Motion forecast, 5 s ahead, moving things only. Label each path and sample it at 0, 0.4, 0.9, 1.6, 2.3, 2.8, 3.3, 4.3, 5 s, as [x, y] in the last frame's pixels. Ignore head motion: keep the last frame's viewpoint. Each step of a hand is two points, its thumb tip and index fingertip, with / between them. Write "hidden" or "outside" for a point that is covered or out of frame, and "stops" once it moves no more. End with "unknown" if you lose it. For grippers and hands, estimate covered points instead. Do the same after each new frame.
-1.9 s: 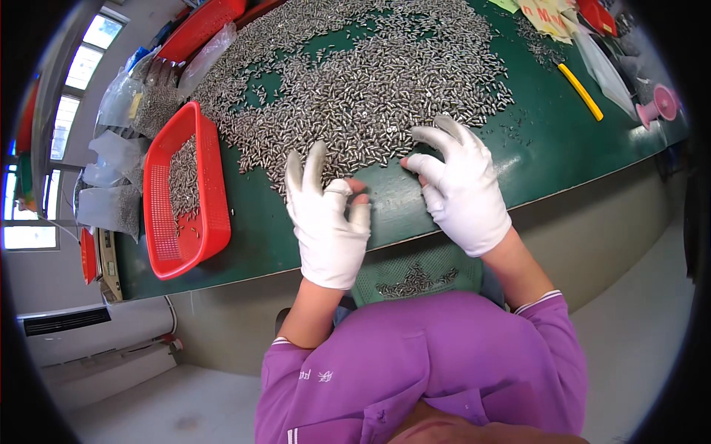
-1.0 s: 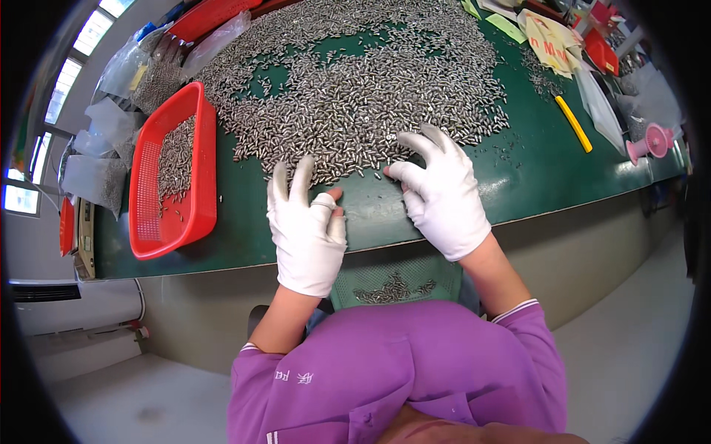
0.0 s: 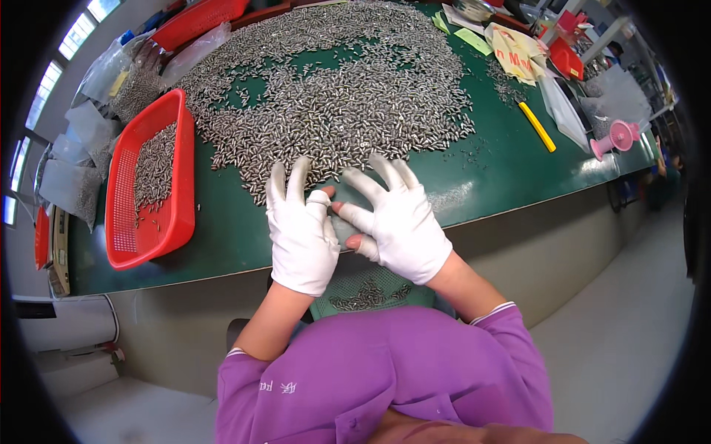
green plastic mesh basket: [370, 285] [370, 285] [370, 285] [370, 285] [370, 285] [370, 285] [359, 269] [537, 288] outside
small bunch of metal pins: [370, 295] [370, 295] [370, 295] [370, 295] [370, 295] [370, 295] [370, 295] [507, 339] [398, 101]
left hand: [320, 214]/[323, 192] [348, 210]/[357, 191] [377, 201]/[371, 185] [336, 195]/[341, 181] [340, 195]/[344, 181] [337, 198]/[335, 181] [312, 300]/[293, 284] [474, 294]/[476, 283] [302, 71]/[325, 58]
right hand: [352, 239]/[342, 207] [411, 197]/[409, 171] [414, 179]/[408, 169] [426, 179]/[414, 172] [470, 154]/[480, 152] [484, 139]/[492, 136] [470, 229]/[474, 227] [556, 366]/[587, 342] [523, 62]/outside

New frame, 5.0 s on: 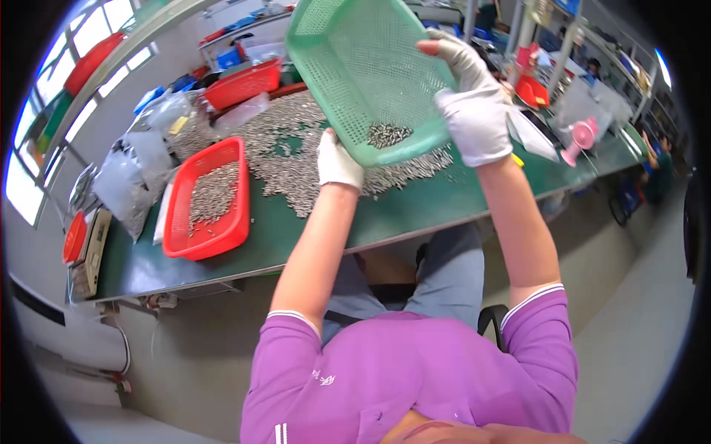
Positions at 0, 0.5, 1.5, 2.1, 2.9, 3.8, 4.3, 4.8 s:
green plastic mesh basket: [375, 75] [247, 82] [350, 43] [410, 71] [278, 85] [112, 273] [126, 257] [126, 257]
small bunch of metal pins: [388, 135] [339, 141] [287, 151] hidden hidden hidden hidden hidden
left hand: [330, 129]/[344, 120] [283, 147]/[290, 130] [268, 151]/[270, 144] [200, 134]/[195, 145] [230, 141]/[241, 135] [119, 276]/[128, 297] [320, 167]/[325, 166] [333, 156]/[335, 160]
right hand: [444, 97]/[420, 50] [297, 105]/[260, 98] [411, 80]/[395, 52] [469, 113]/[476, 83] [376, 104]/[380, 71] [382, 123]/[371, 115] [390, 159]/[387, 158] [365, 155]/[364, 151]

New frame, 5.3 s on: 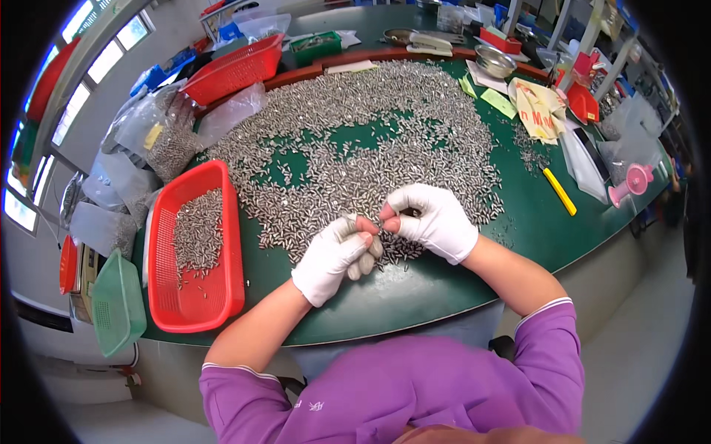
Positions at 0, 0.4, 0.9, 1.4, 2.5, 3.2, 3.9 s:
right hand: [384, 227]/[383, 214] [377, 244]/[377, 232] [401, 221]/[399, 211] [377, 235]/[373, 227] [380, 224]/[386, 214] [382, 228]/[382, 216] [383, 230]/[374, 217]

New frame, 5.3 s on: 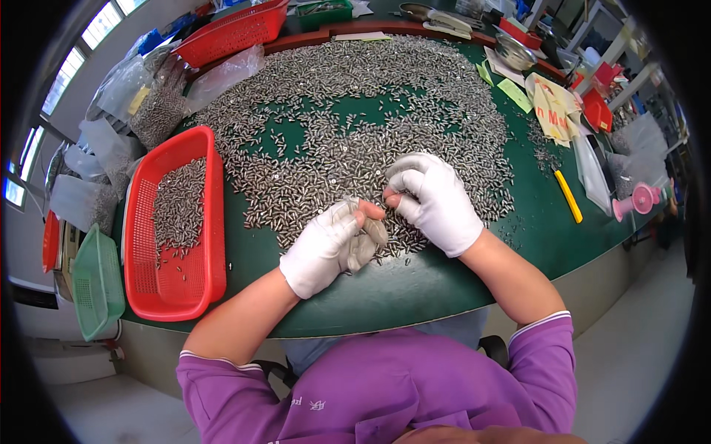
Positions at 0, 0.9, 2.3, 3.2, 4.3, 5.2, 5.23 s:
right hand: [393, 199]/[395, 190] [393, 199]/[387, 180] [407, 191]/[409, 184] [396, 196]/[396, 188] [385, 208]/[386, 202] [386, 196]/[390, 185] [391, 194]/[396, 181]

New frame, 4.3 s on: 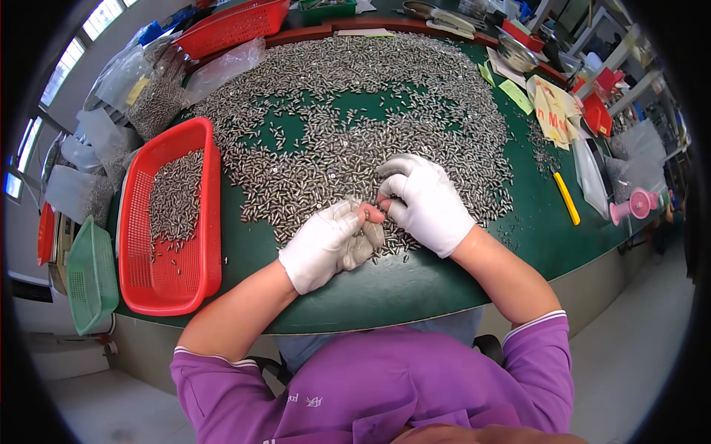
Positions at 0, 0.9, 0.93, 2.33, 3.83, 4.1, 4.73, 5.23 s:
right hand: [384, 204]/[385, 198] [385, 193]/[389, 182] [390, 190]/[395, 177] [399, 189]/[403, 185] [395, 196]/[397, 186] [379, 216]/[382, 199] [390, 202]/[392, 195] [385, 208]/[378, 192]

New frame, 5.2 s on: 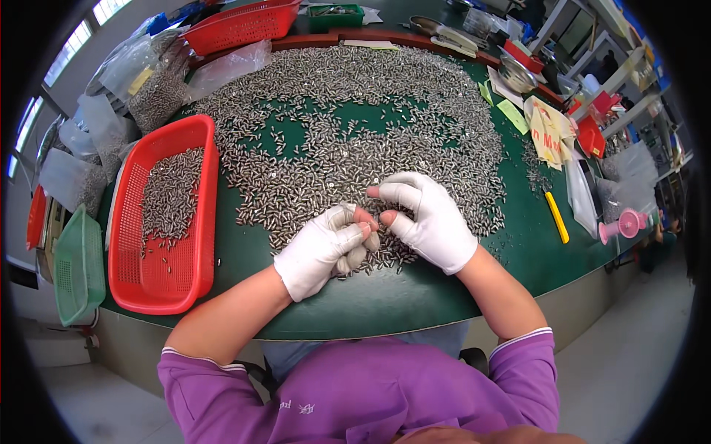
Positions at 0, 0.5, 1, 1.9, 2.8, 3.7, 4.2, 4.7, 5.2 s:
left hand: [369, 227]/[372, 226] [365, 219]/[375, 221] [362, 215]/[369, 222] [365, 223]/[373, 225] [364, 220]/[364, 219] [366, 219]/[370, 225] [359, 212]/[370, 218] [370, 224]/[375, 227] [366, 218]/[373, 225]
right hand: [382, 219]/[375, 203] [382, 215]/[381, 203] [390, 216]/[385, 198] [389, 198]/[384, 191] [421, 180]/[418, 155] [395, 213]/[391, 194] [399, 210]/[400, 202] [381, 216]/[386, 208] [385, 215]/[386, 209]

